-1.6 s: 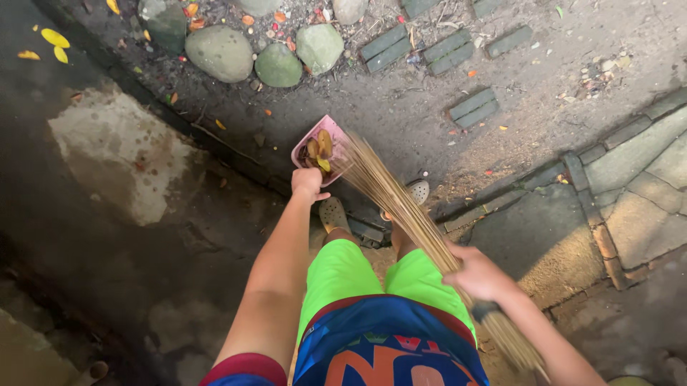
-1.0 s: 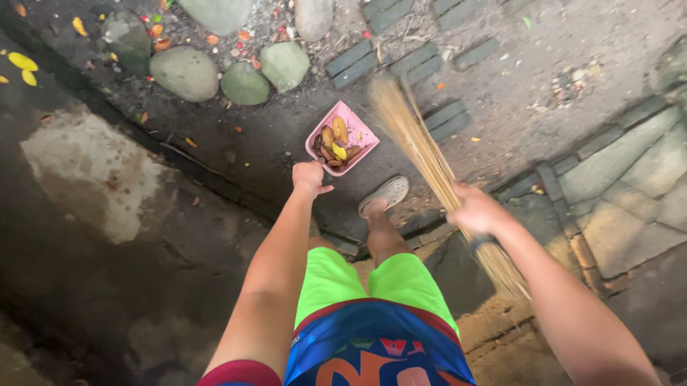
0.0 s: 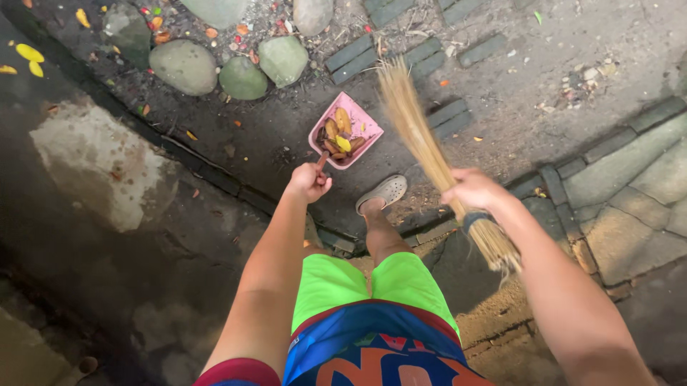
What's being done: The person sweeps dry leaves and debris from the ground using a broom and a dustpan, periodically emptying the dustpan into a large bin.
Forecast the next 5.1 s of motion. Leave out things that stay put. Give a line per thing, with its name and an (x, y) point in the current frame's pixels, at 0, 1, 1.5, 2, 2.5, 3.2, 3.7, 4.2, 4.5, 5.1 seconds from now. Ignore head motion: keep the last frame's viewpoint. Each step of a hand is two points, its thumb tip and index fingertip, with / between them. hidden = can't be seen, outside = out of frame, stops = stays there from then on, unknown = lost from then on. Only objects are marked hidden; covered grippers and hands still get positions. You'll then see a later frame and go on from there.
pink long-handled dustpan: (345, 131) (338, 127) (348, 129) (366, 130) (366, 132) (397, 178) (420, 181) (360, 191) (298, 201) (234, 179)
straw stick broom: (440, 172) (436, 177) (469, 219) (482, 220) (451, 242) (490, 260) (514, 289) (483, 292) (398, 239) (195, 129)
left hand: (319, 168)/(326, 157) (303, 155)/(306, 158) (309, 168)/(310, 168) (358, 157)/(359, 153) (351, 160)/(356, 159) (369, 192)/(371, 197) (384, 196)/(391, 194) (332, 238)/(332, 241) (312, 258)/(315, 257) (272, 214)/(274, 216)
right hand: (444, 205)/(441, 174) (444, 214)/(438, 191) (479, 271)/(476, 227) (497, 268)/(502, 221) (468, 292)/(466, 239) (477, 295)/(480, 275) (508, 337)/(523, 296) (518, 356)/(505, 295) (445, 282)/(414, 230) (229, 134)/(198, 117)

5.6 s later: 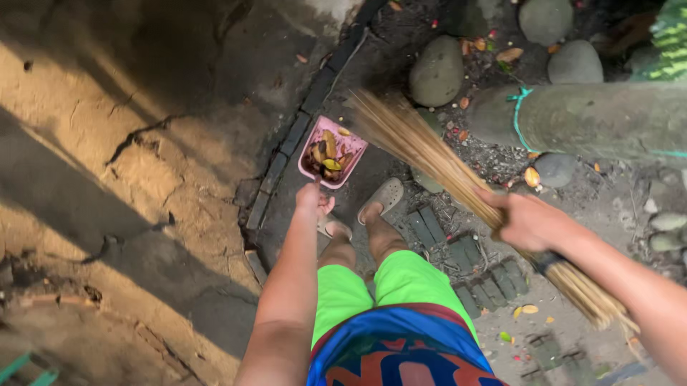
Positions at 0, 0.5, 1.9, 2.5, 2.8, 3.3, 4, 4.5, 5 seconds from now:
pink long-handled dustpan: (331, 153) (321, 159) (217, 142) (211, 134) (207, 120) (185, 44) (175, 51) outside outside
straw stick broom: (483, 200) (439, 256) (327, 121) (295, 102) (331, 114) (301, 58) (246, 30) outside outside
left hand: (317, 178)/(319, 188) (314, 192)/(315, 190) (197, 180)/(207, 173) (174, 183)/(173, 184) (168, 160)/(165, 164) (163, 74)/(170, 68) (156, 96)/(174, 85) outside outside
right hand: (502, 234)/(476, 188) (454, 293)/(445, 242) (340, 158)/(346, 145) (318, 132)/(315, 110) (358, 141)/(339, 98) (312, 77)/(313, 53) (262, 67)/(260, 21) outside outside

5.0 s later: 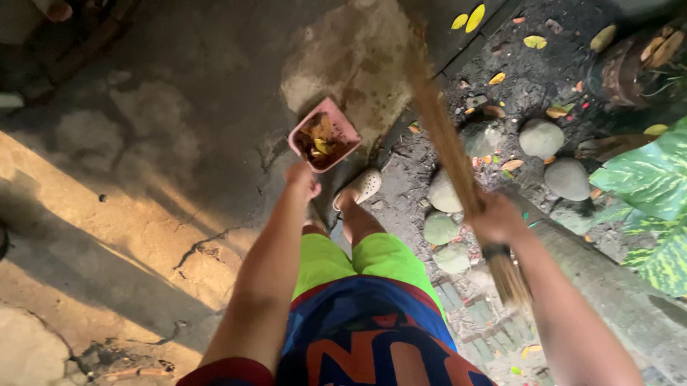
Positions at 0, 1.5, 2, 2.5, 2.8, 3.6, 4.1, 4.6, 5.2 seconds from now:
pink long-handled dustpan: (324, 135) (378, 31) (414, 2) outside outside outside outside outside outside
straw stick broom: (462, 172) (530, 49) (560, 66) (511, 58) (514, 25) outside outside outside outside
left hand: (303, 154)/(308, 166) (339, 52)/(347, 50) (380, 15)/(376, 19) (378, 10)/(380, 6) outside outside outside outside outside
right hand: (464, 222)/(475, 190) (517, 79)/(525, 72) (563, 95)/(564, 80) (519, 90)/(518, 69) (504, 57)/(513, 36) outside outside outside outside

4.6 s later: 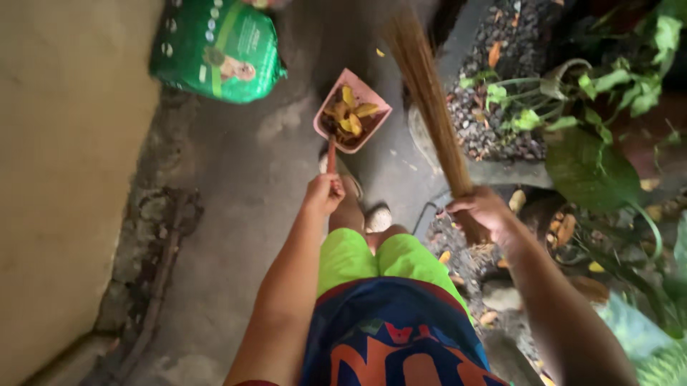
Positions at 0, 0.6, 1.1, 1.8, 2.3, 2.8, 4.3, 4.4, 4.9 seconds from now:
pink long-handled dustpan: (351, 113) (364, 70) (367, 67) (353, 70) (379, 95) (347, 71) outside outside outside
straw stick broom: (440, 129) (483, 37) (518, 67) (443, 180) (425, 242) (421, 130) outside outside outside
left hand: (339, 178)/(333, 179) (362, 101)/(357, 104) (342, 105)/(343, 100) (328, 120)/(324, 118) (347, 135)/(344, 132) (319, 104)/(315, 103) outside outside outside
right hand: (450, 208)/(449, 205) (492, 108)/(496, 109) (548, 132)/(547, 120) (440, 295)/(460, 291) (404, 348)/(421, 349) (411, 207)/(417, 213) outside outside outside

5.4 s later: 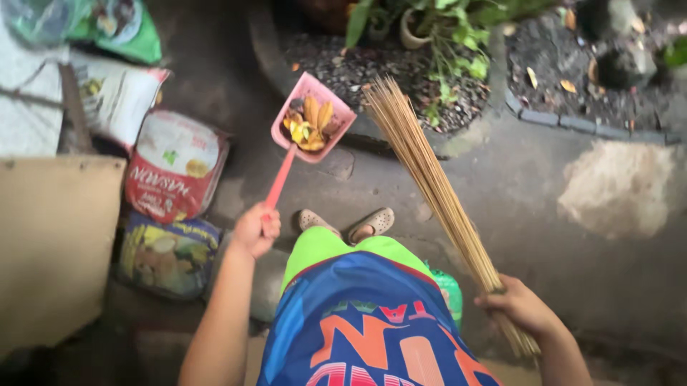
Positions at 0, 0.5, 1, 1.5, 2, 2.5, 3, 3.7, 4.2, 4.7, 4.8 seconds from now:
pink long-handled dustpan: (311, 119) (349, 53) (361, 46) (359, 52) (352, 49) (352, 38) (351, 36) (341, 28) (335, 25) (342, 29) (342, 27)
straw stick broom: (451, 214) (468, 180) (414, 123) (406, 144) (396, 133) (394, 134) (386, 121) (358, 117) (354, 102) (380, 79) (380, 89)
left hand: (269, 206)/(268, 205) (292, 60)/(298, 63) (339, 22)/(346, 17) (354, 26)/(354, 31) (350, 6)/(347, 18) (350, 2)/(348, 14) outside/(344, 7) outside outside outside outside
right hand: (477, 298)/(482, 294) (446, 242)/(450, 242) (371, 169)/(376, 178) (358, 193)/(368, 200) (352, 179)/(359, 184) (358, 185)/(365, 187) (356, 174)/(373, 177) (331, 164)/(351, 170) (329, 151)/(347, 156) (354, 132)/(370, 136) (359, 143)/(376, 146)

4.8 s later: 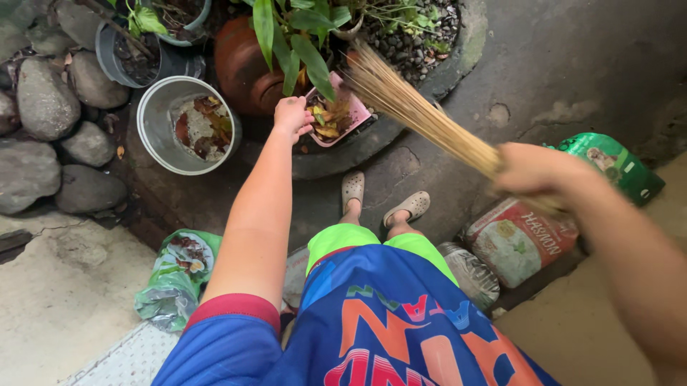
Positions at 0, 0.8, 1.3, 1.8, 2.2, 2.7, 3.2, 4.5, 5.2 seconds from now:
pink long-handled dustpan: (337, 110) (336, 113) (322, 121) (317, 123) (321, 119) (319, 122) (322, 122) (560, 53) outside
straw stick broom: (451, 136) (470, 172) (454, 216) (415, 185) (404, 154) (444, 198) (423, 224) (667, 223) outside
left hand: (303, 97)/(304, 99) (303, 93)/(308, 101) (294, 86)/(294, 92) (280, 86)/(279, 90) (275, 83)/(279, 97) (268, 100)/(278, 106) (294, 116)/(293, 124) (508, 96)/(514, 99) outside
right hand: (495, 194)/(498, 176) (510, 240)/(516, 218) (492, 280)/(489, 249) (459, 246)/(464, 217) (433, 219)/(442, 195) (477, 273)/(481, 245) (463, 296)/(460, 262) (677, 321)/(677, 288) outside

